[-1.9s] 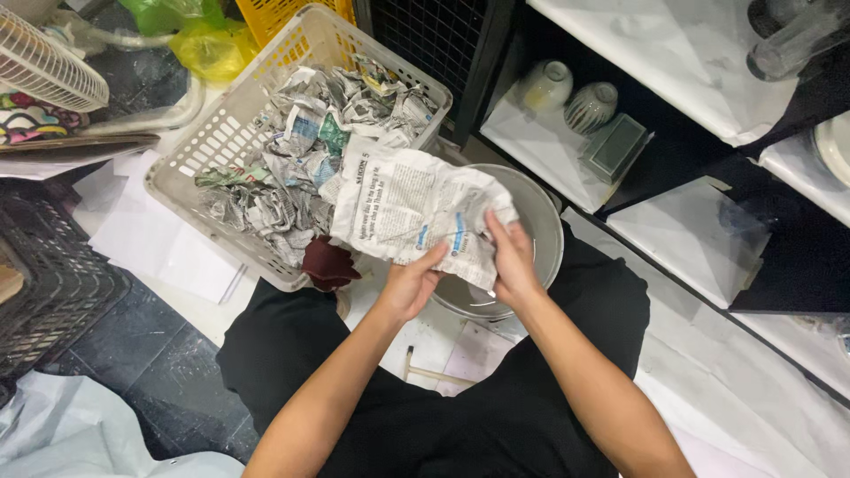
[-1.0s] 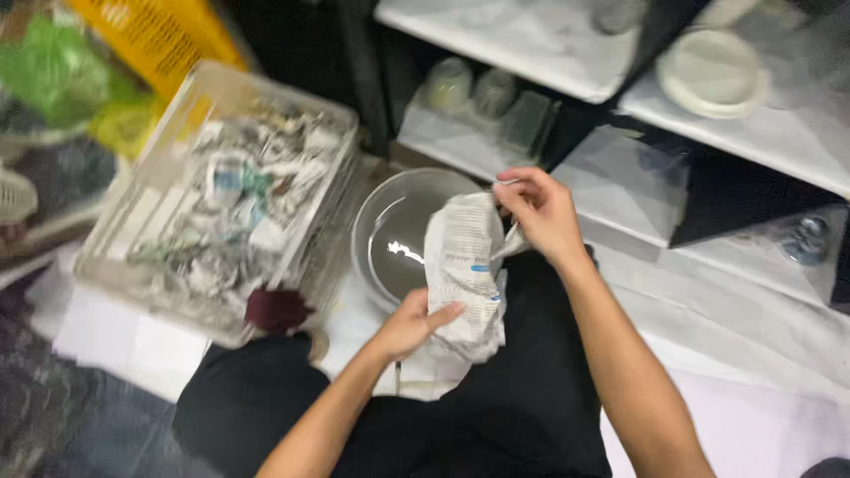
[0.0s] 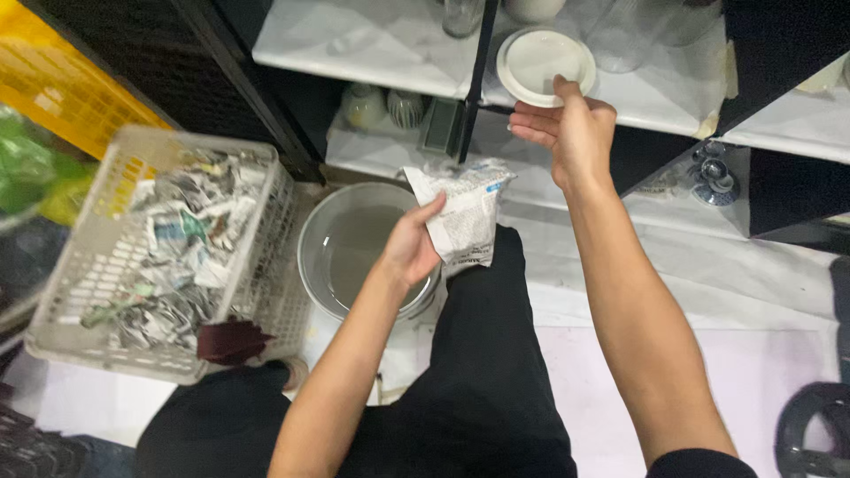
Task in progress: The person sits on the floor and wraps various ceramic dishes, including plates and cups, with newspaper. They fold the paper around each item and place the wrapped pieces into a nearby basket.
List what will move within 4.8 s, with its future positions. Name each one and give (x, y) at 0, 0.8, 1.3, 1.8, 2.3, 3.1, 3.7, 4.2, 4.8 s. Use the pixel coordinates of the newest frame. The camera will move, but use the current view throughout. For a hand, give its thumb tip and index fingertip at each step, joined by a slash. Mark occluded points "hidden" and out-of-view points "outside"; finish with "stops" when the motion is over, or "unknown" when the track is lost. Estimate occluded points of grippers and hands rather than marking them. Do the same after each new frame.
small printed newspaper sheet: (461, 212) (352, 239) (328, 239) (327, 247) (330, 252) (312, 260) (312, 253) (312, 235) (293, 253)
stack of white plates: (546, 66) (396, 227) (358, 267) (376, 226) (407, 28) (426, 36) stops
small blue-rimmed dish: hidden hidden hidden (345, 267) (341, 278) (325, 285) (332, 285) (332, 268) (313, 281)
left hand: (440, 196)/(469, 194) (345, 238)/(376, 227) (319, 266)/(353, 256) (336, 270)/(344, 250) (339, 289)/(343, 266) (280, 282)/(315, 268) (301, 288)/(328, 275) (346, 313)/(336, 278) (304, 289)/(309, 272)
right hand: (563, 81)/(538, 97) (422, 227)/(417, 236) (376, 261)/(380, 267) (399, 215)/(397, 203) (423, 23)/(418, 30) (366, 249)/(352, 249) (341, 292)/(345, 291) (335, 279)/(338, 271) (332, 282)/(335, 253)

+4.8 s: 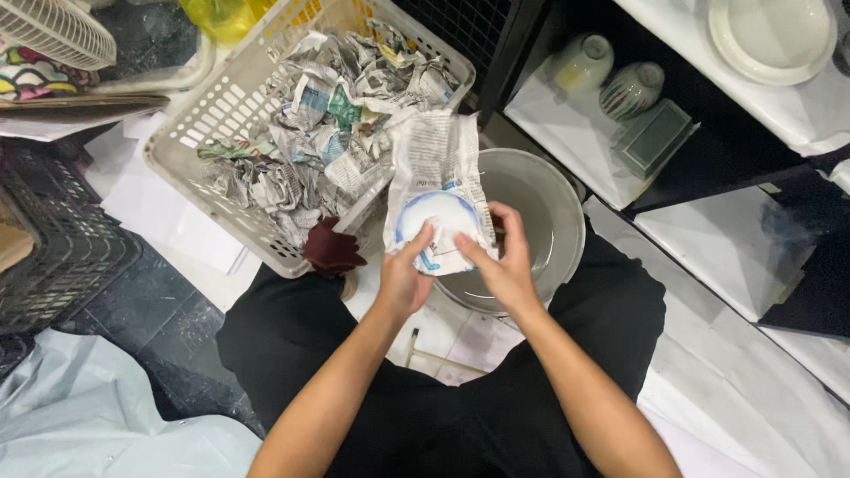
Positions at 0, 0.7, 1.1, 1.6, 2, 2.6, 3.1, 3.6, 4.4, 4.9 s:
small printed newspaper sheet: (436, 190) (457, 262) (437, 269) (446, 269) (465, 258) (446, 258) (347, 209) (223, 131) (286, 179) (328, 208)
left hand: (428, 231)/(435, 215) (442, 251)/(436, 232) (437, 247)/(444, 230) (446, 248)/(467, 247) (463, 255)/(459, 259) (438, 229)/(453, 258) (362, 195)/(387, 213) (309, 189)/(309, 150) (345, 233)/(358, 216) (349, 222)/(346, 220)
right hand: (462, 241)/(477, 212) (473, 270)/(449, 245) (431, 311)/(441, 267) (463, 265)/(484, 280) (491, 231)/(495, 241) (504, 219)/(489, 253) (416, 193)/(426, 220) (313, 141)/(323, 157) (329, 192)/(329, 188) (324, 186)/(326, 182)

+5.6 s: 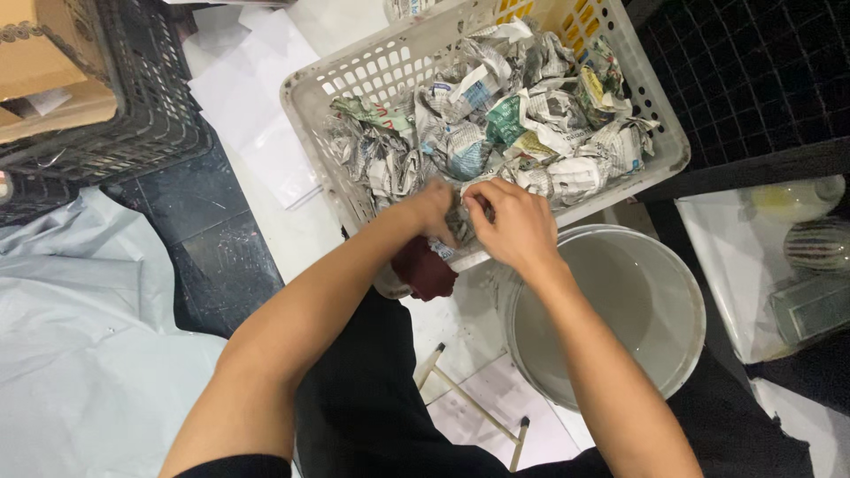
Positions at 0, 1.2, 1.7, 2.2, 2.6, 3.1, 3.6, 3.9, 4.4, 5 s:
large newspaper sheet with blue headline: hidden hidden (405, 146) (408, 147) (423, 148) (423, 146) (581, 283) (637, 333) (624, 348) (603, 304)
left hand: (453, 249)/(449, 188) (448, 215)/(449, 183) (426, 184)/(389, 155) (414, 145)/(403, 123) (435, 146)/(428, 154) (393, 120)/(412, 105) (542, 277)/(562, 234) (589, 333)/(600, 295) (589, 339)/(584, 329) (592, 284)/(592, 267)
right hand: (468, 199)/(470, 194) (470, 196)/(472, 191) (464, 189)/(467, 186) (444, 199)/(461, 174) (453, 195)/(452, 159) (447, 217)/(457, 177) (591, 298)/(645, 245) (653, 339)/(701, 293) (668, 328)/(679, 298) (657, 324)/(629, 295)

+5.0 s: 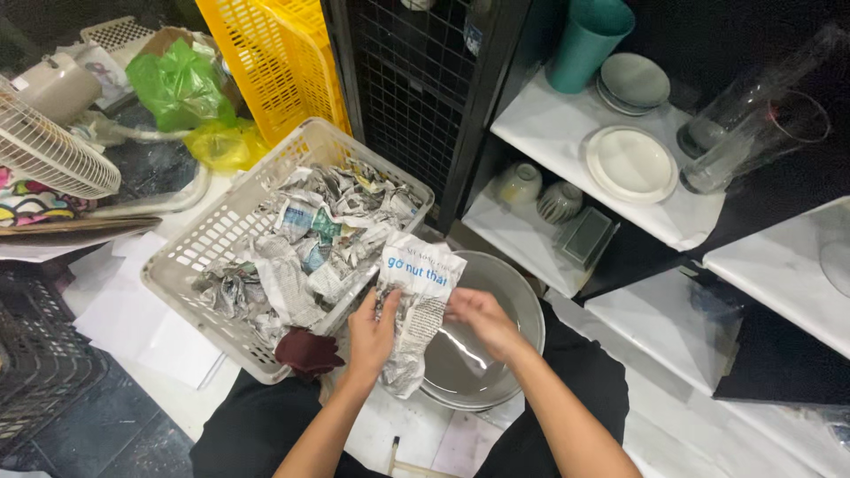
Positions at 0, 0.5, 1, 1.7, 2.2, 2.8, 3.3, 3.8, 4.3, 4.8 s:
large newspaper sheet with blue headline: (416, 305) (415, 307) (412, 310) (410, 296) (409, 287) (370, 271) (402, 278) (406, 269) (413, 251) (422, 265)
left hand: (397, 295)/(397, 286) (380, 286)/(414, 279) (398, 320)/(406, 285) (375, 303)/(377, 277) (352, 285)/(359, 271) (382, 310)/(381, 286) (372, 290)/(354, 273) (357, 284)/(359, 282) (356, 295)/(360, 276) (380, 306)/(410, 294)
right hand: (448, 298)/(434, 293) (437, 301)/(434, 283) (446, 292)/(435, 282) (486, 292)/(457, 276) (512, 253)/(488, 245) (462, 280)/(431, 278) (432, 301)/(424, 292) (476, 266)/(458, 261) (528, 251)/(515, 237) (477, 291)/(475, 276)

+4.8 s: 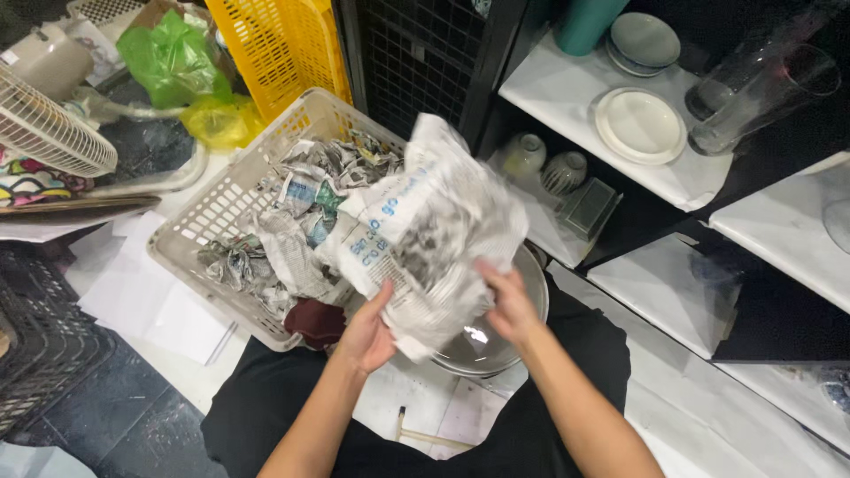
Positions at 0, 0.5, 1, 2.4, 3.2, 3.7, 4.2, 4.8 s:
large newspaper sheet with blue headline: (428, 239) (476, 292) (469, 266) (357, 196) (398, 213) (367, 202) (353, 225) (353, 258)
striped ceramic cup: (564, 171) (564, 171) (564, 171) hidden (550, 187) (432, 245) (415, 264) (398, 281)
left hand: (386, 278)/(415, 268) (317, 273)/(401, 270) (413, 303)/(415, 279) (349, 277)/(366, 266) (397, 278)/(383, 230) (352, 239)/(368, 231) (381, 279)/(396, 268) (366, 262)/(400, 259)
right hand: (483, 265)/(480, 250) (514, 288)/(515, 273) (506, 316)/(547, 249) (525, 183)/(567, 148) (532, 190)/(567, 171) (451, 243)/(441, 224) (420, 276)/(411, 242) (450, 238)/(434, 241)

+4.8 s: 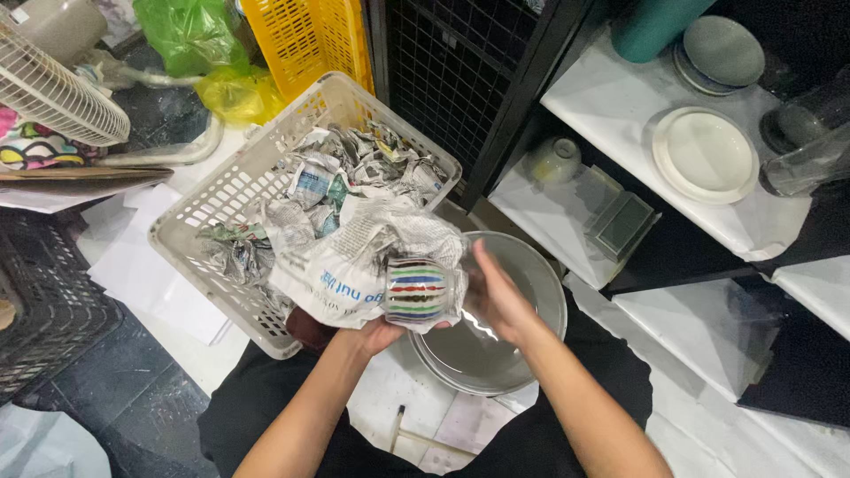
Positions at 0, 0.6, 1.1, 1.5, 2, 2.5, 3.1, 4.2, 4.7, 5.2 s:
large newspaper sheet with blue headline: (372, 259) (387, 257) (420, 263) (454, 270) (402, 299) (395, 277) (407, 267) (416, 292) (427, 301) (440, 324)
striped ceramic cup: (418, 289) (424, 291) (432, 298) (461, 319) (448, 336) (453, 313) hidden hidden hidden hidden
left hand: (385, 265)/(420, 263) (389, 276)/(420, 277) (399, 284)/(425, 284) (430, 300)/(453, 301) (397, 278)/(420, 271) (390, 283)/(416, 280) (401, 272)/(423, 268) (435, 295)/(457, 293) (420, 322)/(428, 302) (445, 326)/(456, 295)
right hand: (478, 248)/(458, 247) (495, 281)/(462, 262) (467, 338)/(453, 297) (462, 368)/(460, 299) (452, 364)/(437, 327) (466, 324)/(455, 299) (453, 318)/(469, 290) (435, 366)/(454, 296) (447, 372)/(451, 296) (433, 371)/(444, 306)

